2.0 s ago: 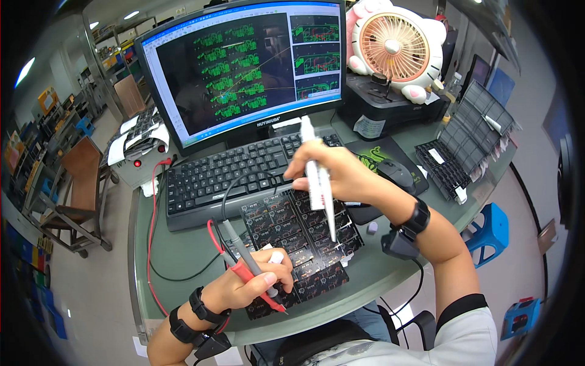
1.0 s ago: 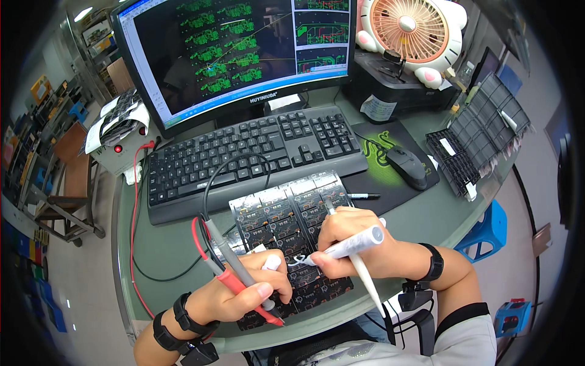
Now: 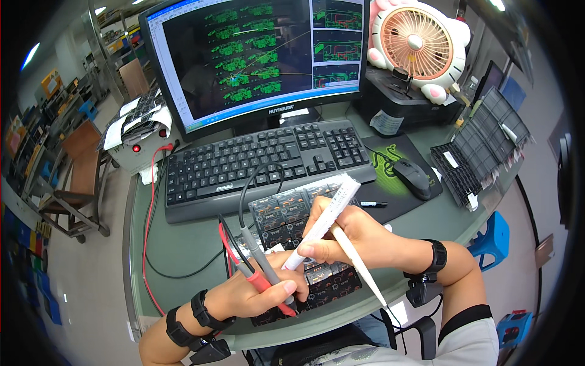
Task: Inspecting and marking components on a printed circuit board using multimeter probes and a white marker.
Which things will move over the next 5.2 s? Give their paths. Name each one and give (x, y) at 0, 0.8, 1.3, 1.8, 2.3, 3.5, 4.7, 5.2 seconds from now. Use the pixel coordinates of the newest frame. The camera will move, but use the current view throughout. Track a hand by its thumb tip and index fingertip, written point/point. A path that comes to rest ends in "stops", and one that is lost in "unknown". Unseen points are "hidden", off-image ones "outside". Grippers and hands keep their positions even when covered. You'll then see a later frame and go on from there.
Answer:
white paint marker: (323, 222) (361, 236) stops
white craft knife with yellow collar: (356, 259) (375, 276) (359, 283) (362, 285) (362, 287) (443, 138) (372, 194) (374, 139)
red multimeter probe: (267, 288) (265, 282) (264, 280) (264, 281) (263, 284) (247, 284) (265, 267) (265, 268)
gray multimeter probe: (265, 267) (260, 253) (257, 253) (257, 255) (255, 257) (240, 254) (245, 254) (248, 254)
black circuit board panel: (304, 247) (304, 247) (304, 247) (304, 247) (304, 245) (401, 119) stops
left hand: (293, 285)/(295, 302) (291, 267)/(294, 296) (291, 270)/(294, 297) (291, 269)/(293, 296) (291, 271)/(292, 298) (264, 268)/(282, 290) (288, 265)/(292, 255) (287, 266)/(290, 260)
right hand: (302, 253)/(313, 240) (339, 281)/(340, 270) (328, 281)/(339, 273) (334, 285)/(346, 277) (331, 281)/(343, 277) (426, 122)/(423, 113) (353, 198)/(359, 184) (357, 127)/(359, 131)

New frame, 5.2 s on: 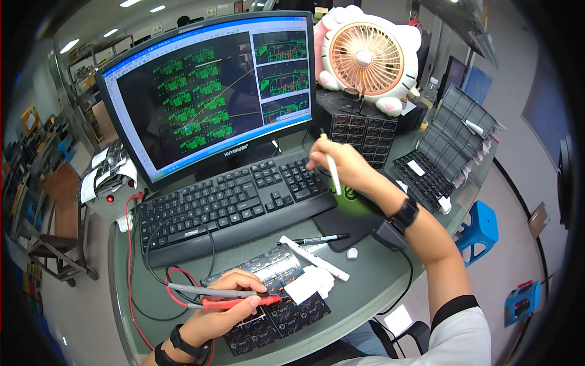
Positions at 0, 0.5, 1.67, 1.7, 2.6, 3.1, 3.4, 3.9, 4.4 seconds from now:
white craft knife with yellow collar: (332, 165) (311, 179) (328, 169) (332, 171) (311, 250) (316, 238) (311, 309) (365, 233) (391, 202)
red multimeter probe: (237, 303) (239, 302) (232, 304) (232, 305) (188, 265) (179, 264) (161, 260) (167, 285) (176, 281)
gray multimeter probe: (219, 292) (221, 290) (215, 287) (215, 287) (172, 255) (167, 254) (149, 253) (152, 274) (160, 269)
black circuit board panel with white cross lines: (270, 300) (270, 300) (270, 300) (270, 300) (264, 297) (266, 298) (261, 297) (273, 187) (258, 265)
left hand: (257, 300)/(259, 293) (260, 300)/(262, 292) (263, 299)/(258, 297) (263, 300)/(256, 299) (189, 248)/(209, 247) (176, 244)/(202, 246) (153, 237)/(183, 239) (156, 259)/(193, 263) (172, 259)/(211, 277)
right hand: (313, 156)/(316, 159) (293, 178)/(296, 174) (311, 165)/(316, 163) (317, 163)/(323, 162) (294, 275)/(285, 243) (297, 262)/(288, 231) (302, 329)/(290, 306) (332, 219)/(323, 201) (371, 175)/(355, 168)

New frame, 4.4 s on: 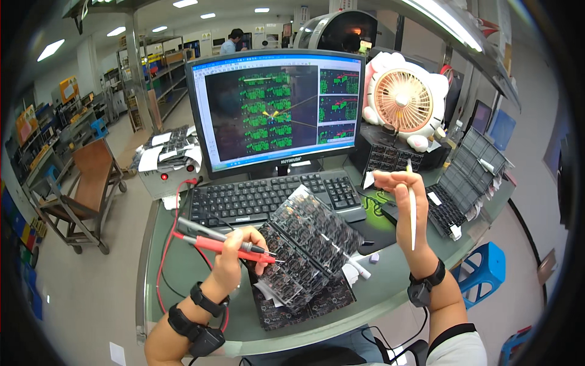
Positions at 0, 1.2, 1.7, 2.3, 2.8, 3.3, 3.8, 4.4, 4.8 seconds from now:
white craft knife with yellow collar: (412, 206) (352, 269) (354, 271) (354, 270) (354, 271) (359, 265) stops
red multimeter probe: (231, 250) (237, 255) (244, 269) (246, 277) (247, 277) (248, 281) stops
gray multimeter probe: (219, 237) (352, 274) (354, 278) (352, 276) (353, 276) (358, 269) stops
black circuit board panel with white cross lines: (304, 247) (301, 281) stops
left hand: (237, 228)/(261, 254) (249, 238)/(259, 264) (276, 272)/(271, 277) (277, 281)/(265, 274) stops
right hand: (401, 184)/(390, 180) (327, 289)/(336, 279) (328, 294)/(335, 281) (329, 289)/(336, 279) (328, 290)/(335, 280) (331, 279)/(342, 271) stops

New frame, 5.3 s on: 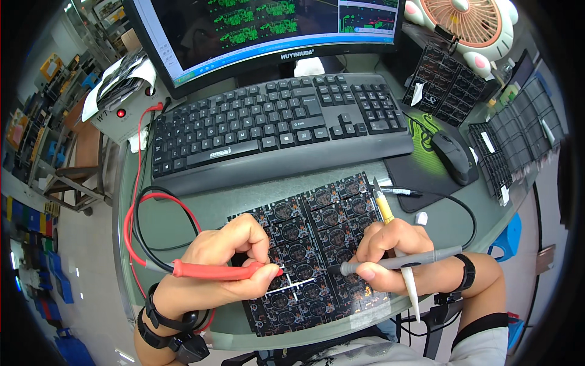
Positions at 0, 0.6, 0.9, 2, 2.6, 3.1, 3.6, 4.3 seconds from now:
white craft knife with yellow collar: (401, 253) (400, 253) (399, 253) (384, 231) (379, 232) (379, 248) stops
red multimeter probe: (223, 272) (223, 272) (221, 265) (216, 238) (220, 238) stops
gray multimeter probe: (400, 262) (399, 262) (398, 261) (245, 189) stops
right hand: (352, 274)/(373, 259) (351, 274)/(372, 259) (350, 275)/(370, 261) (354, 241)/(310, 214) (322, 276)/(334, 261) (317, 277)/(345, 260) stops

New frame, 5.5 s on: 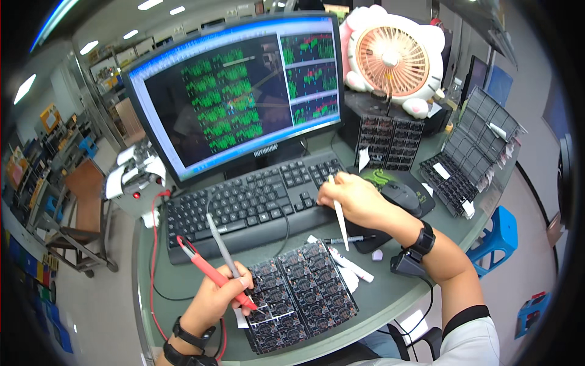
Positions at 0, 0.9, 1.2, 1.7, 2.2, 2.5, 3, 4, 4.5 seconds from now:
white craft knife with yellow collar: (339, 212) (340, 258) (456, 183) (441, 193) (387, 217) (358, 230) (366, 190) (334, 187) (344, 175)
red multimeter probe: (220, 279) (188, 291) (190, 291) (199, 284) (201, 275) (212, 278) (233, 296) (238, 294) (243, 293)
gray multimeter probe: (226, 254) (178, 276) (181, 273) (192, 267) (195, 256) (205, 261) (220, 280) (228, 277) (233, 275)
black circuit board panel with white cross lines: (297, 296) (264, 223) (447, 145) (442, 177) (447, 184) stops
left hand: (246, 278)/(247, 286) (203, 277)/(209, 273) (215, 274)/(219, 279) (218, 270)/(221, 273) (216, 260)/(229, 269) (239, 269)/(243, 266) (266, 302)/(259, 293) (272, 298)/(262, 292) (274, 299)/(266, 292)
right hand: (327, 201)/(327, 199) (306, 241)/(291, 230) (454, 166)/(456, 148) (432, 194)/(441, 179) (363, 221)/(359, 195) (333, 228)/(330, 217) (344, 175)/(340, 176) (321, 174)/(322, 172) (331, 166)/(334, 167)

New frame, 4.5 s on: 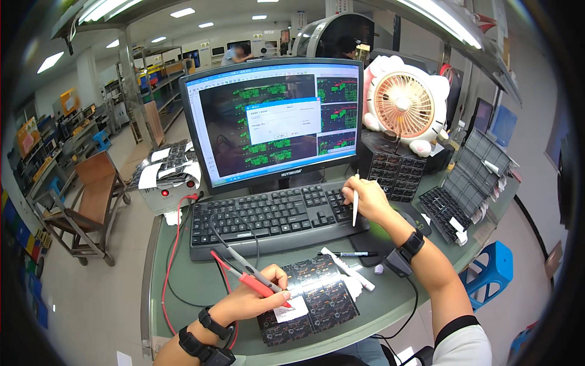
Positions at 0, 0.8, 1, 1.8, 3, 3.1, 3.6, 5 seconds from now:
white craft knife with yellow collar: (356, 199) (311, 214) (313, 214) (313, 213) (350, 209) (351, 206) (368, 201) (368, 238)
red multimeter probe: (261, 288) (262, 288) (261, 288) (262, 288) (259, 288) (259, 288) (262, 289) (220, 258)
gray multimeter probe: (255, 272) (255, 272) (255, 272) (254, 271) (251, 272) (252, 272) (255, 271) (216, 249)
left hand: (290, 295)/(282, 290) (291, 295)/(282, 289) (291, 296)/(282, 290) (291, 295)/(282, 290) (289, 295)/(279, 290) (289, 295)/(280, 290) (291, 295)/(281, 290) (226, 243)/(245, 249)
right hand: (345, 191)/(347, 192) (300, 217)/(301, 202) (300, 216)/(301, 202) (301, 214)/(302, 199) (338, 200)/(341, 200) (338, 199)/(342, 199) (359, 193)/(364, 194) (351, 227)/(351, 227)

